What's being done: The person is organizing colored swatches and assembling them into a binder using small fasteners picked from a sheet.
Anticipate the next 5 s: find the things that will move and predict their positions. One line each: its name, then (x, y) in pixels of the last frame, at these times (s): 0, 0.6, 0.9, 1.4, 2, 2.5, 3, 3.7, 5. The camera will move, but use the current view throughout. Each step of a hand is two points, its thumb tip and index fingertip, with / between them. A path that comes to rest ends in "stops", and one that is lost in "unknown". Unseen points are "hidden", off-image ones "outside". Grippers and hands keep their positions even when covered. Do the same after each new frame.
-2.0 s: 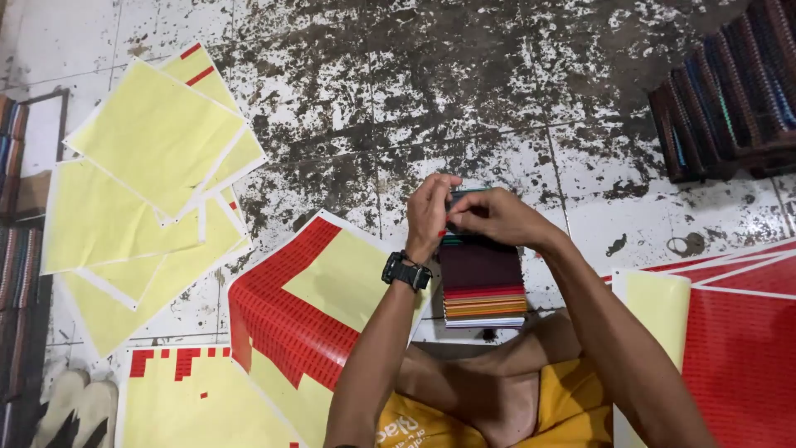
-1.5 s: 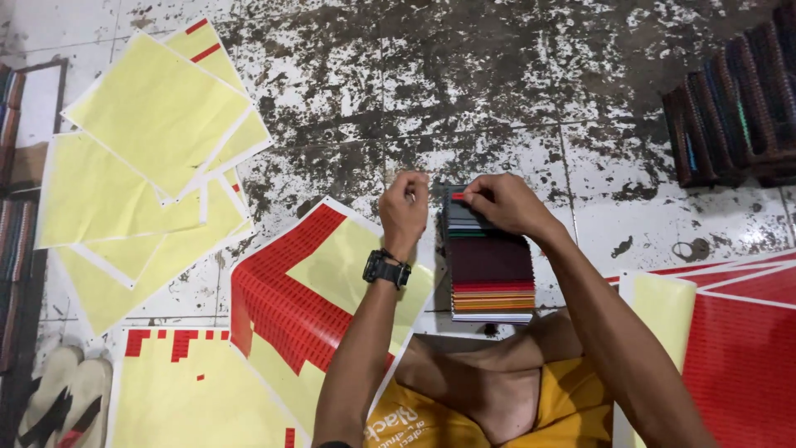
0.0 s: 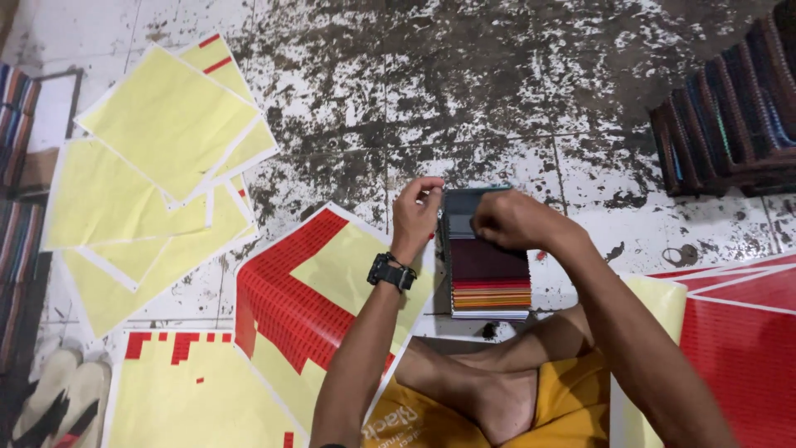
fabric swatch book: (489, 255) (487, 267) (487, 267) (487, 267) (484, 273) (480, 267) (481, 269) (483, 272) (463, 253)
small red sticker: (432, 235) (462, 222) (456, 215) (458, 209) hidden hidden hidden hidden hidden
left hand: (437, 189)/(444, 183) (455, 168)/(457, 161) (425, 194)/(428, 189) (429, 219)/(436, 215) (439, 228)/(449, 220) (424, 223)/(432, 215) (435, 211)/(444, 207) (457, 244)/(456, 229) (450, 244)/(452, 237)
right hand: (483, 235)/(482, 231) (471, 224)/(469, 230) (466, 219)/(465, 223) (467, 212)/(469, 216) (475, 214)/(476, 210) (474, 210)/(477, 203) (479, 224)/(478, 220) (487, 244)/(486, 235) (478, 241)/(478, 234)

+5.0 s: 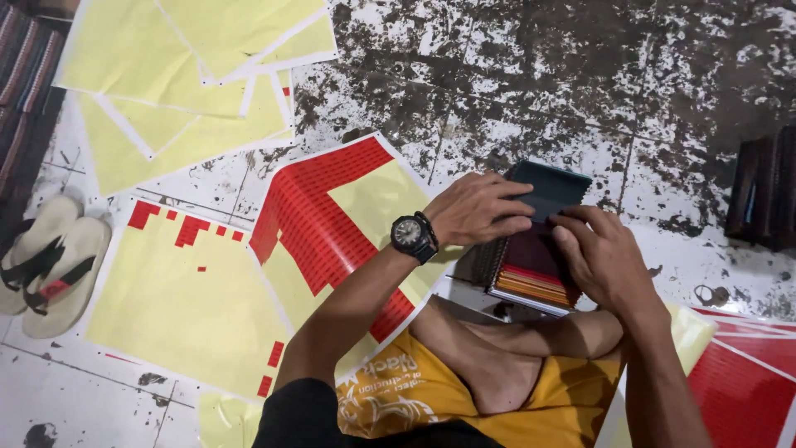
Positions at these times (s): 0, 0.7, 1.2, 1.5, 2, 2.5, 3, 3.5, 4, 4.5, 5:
left hand: (526, 224)/(524, 214) (382, 246)/(387, 238) (386, 283)/(389, 281) (390, 285)/(388, 276) (390, 288)/(388, 286) (392, 291)/(378, 277) (383, 289)/(359, 273) (384, 288)/(358, 272) (393, 278)/(354, 252) (377, 278)/(337, 262) (354, 292)/(328, 261)
right hand: (560, 231)/(556, 221) (478, 252)/(472, 237) (398, 285)/(409, 274) (406, 284)/(409, 279) (395, 286)/(399, 272) (406, 287)/(403, 276) (393, 281)/(397, 273) (393, 275)/(401, 270) (394, 285)/(394, 274) (385, 275)/(394, 268) (356, 319)/(361, 308)

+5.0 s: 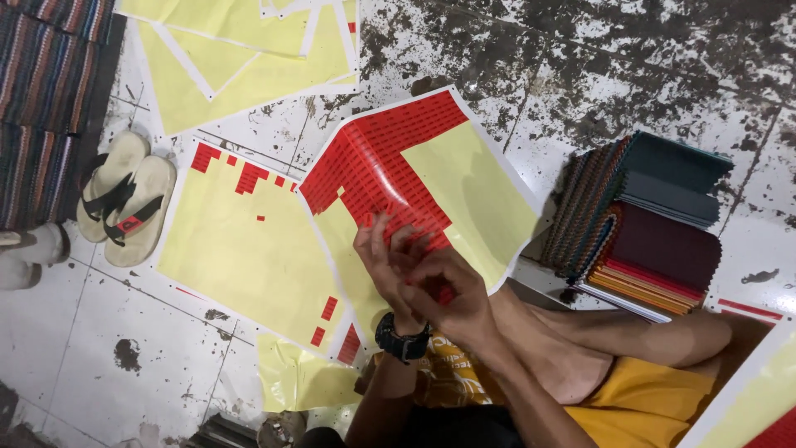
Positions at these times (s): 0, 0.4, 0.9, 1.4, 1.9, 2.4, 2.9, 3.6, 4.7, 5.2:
fabric swatch book: (663, 227) (663, 227) (663, 227) (663, 227) (663, 227) (663, 227) (663, 227) (666, 231) (689, 243) (689, 243)
curled sheet of red stickers on yellow backing: (412, 205) (410, 211) (416, 206) (447, 208) stops
small red sticker: hidden hidden hidden hidden (590, 248) (718, 182) (653, 131) hidden hidden hidden
left hand: (405, 265)/(379, 222) (371, 250)/(373, 219) (376, 242)/(375, 217) (388, 233)/(393, 207) (594, 267)/(598, 248) (639, 216)/(644, 184) (601, 146)/(620, 135) (616, 145)/(646, 135) (629, 148)/(671, 118) (624, 151)/(666, 123)
right hand: (406, 293)/(412, 282) (440, 231)/(451, 224) (444, 245)/(450, 243) (430, 293)/(440, 272) (608, 264)/(600, 255) (731, 199)/(730, 193) (667, 150)/(660, 144) (660, 149)/(656, 143) (680, 164)/(677, 153) (674, 163)/(667, 161)

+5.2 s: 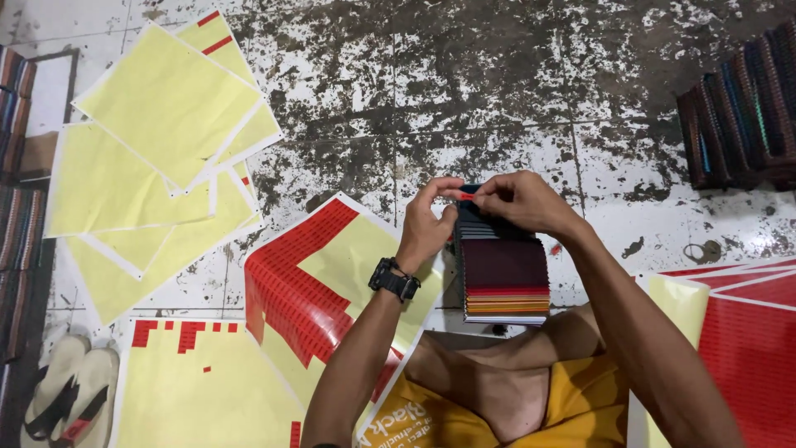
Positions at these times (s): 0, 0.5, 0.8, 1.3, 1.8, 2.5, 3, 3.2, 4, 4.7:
small red sticker: (466, 197) (476, 193) (477, 193) (478, 189) (479, 185) hidden hidden hidden hidden hidden
left hand: (451, 210)/(463, 185) (442, 209)/(453, 193) (443, 211)/(454, 202) (454, 202)/(471, 191) (442, 211)/(458, 178) (455, 200)/(459, 168) (455, 200)/(462, 172) (456, 200)/(463, 173) (455, 194)/(465, 174) (454, 203)/(469, 191)
right hand: (481, 207)/(479, 207) (487, 199)/(487, 201) (486, 199)/(487, 201) (486, 196)/(488, 196) (501, 181)/(507, 184) (492, 205)/(487, 202) (492, 204)/(490, 202) (491, 202)/(489, 203) (489, 201)/(488, 200) (488, 192)/(489, 190)

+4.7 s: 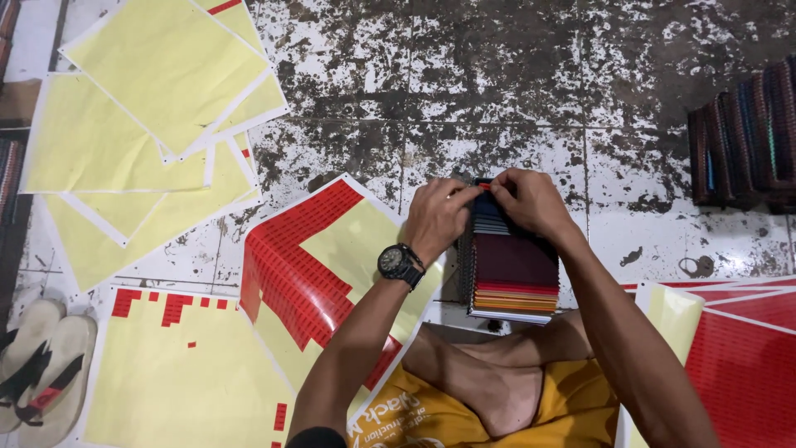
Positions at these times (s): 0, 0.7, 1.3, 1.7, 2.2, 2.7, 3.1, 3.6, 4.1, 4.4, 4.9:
small red sticker: hidden hidden (450, 224) (482, 207) (489, 201) (484, 200) (488, 195) (490, 189) hidden hidden hidden
small red sticker: hidden hidden hidden hidden (463, 186) (495, 180) (496, 172) (493, 174) (487, 173) (487, 176) (487, 181)
left hand: (458, 202)/(475, 191) (462, 207)/(481, 187) (453, 196)/(454, 185) (481, 163)/(488, 164) (457, 162)/(456, 154) (472, 174)/(471, 165) (483, 178)/(481, 171) (458, 198)/(465, 191) (468, 194)/(483, 188) (469, 198)/(486, 188) (448, 207)/(456, 201)
right hand: (494, 193)/(494, 193) (511, 182)/(516, 185) (509, 192)/(518, 201) (504, 214)/(496, 212) (501, 210)/(498, 210) (499, 207)/(499, 186) (499, 202)/(502, 178) (500, 196)/(503, 178) (498, 189)/(495, 179) (511, 194)/(509, 175) (512, 190)/(506, 173)

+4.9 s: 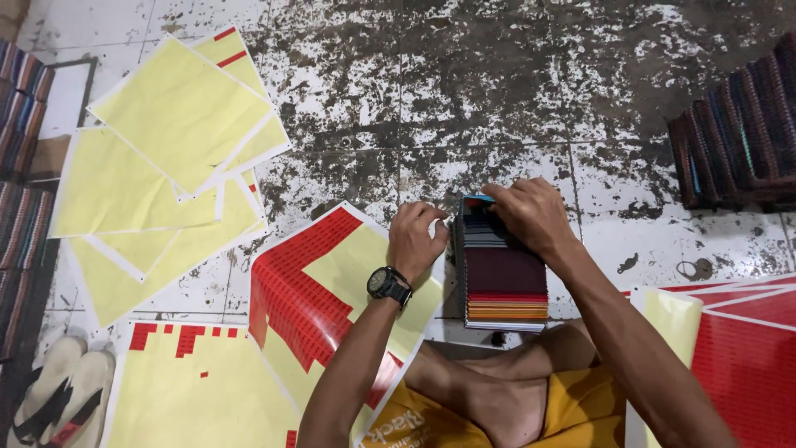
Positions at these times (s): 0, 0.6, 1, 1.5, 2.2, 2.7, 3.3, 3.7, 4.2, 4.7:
left hand: (437, 224)/(443, 218) (443, 217)/(448, 213) (452, 211)/(458, 203) (469, 210)/(470, 198) (476, 201)/(467, 194) (451, 193)/(454, 197) (459, 167)/(489, 185) (450, 187)/(454, 193) (471, 209)/(469, 199) (472, 206)/(464, 189)
right hand: (497, 204)/(489, 189) (478, 211)/(481, 211) (483, 210)/(484, 214) (483, 210)/(485, 214) (497, 204)/(504, 206) (499, 209)/(507, 215) (477, 232)/(475, 234) (485, 225)/(482, 225) (482, 215)/(484, 216) (499, 199)/(507, 204)

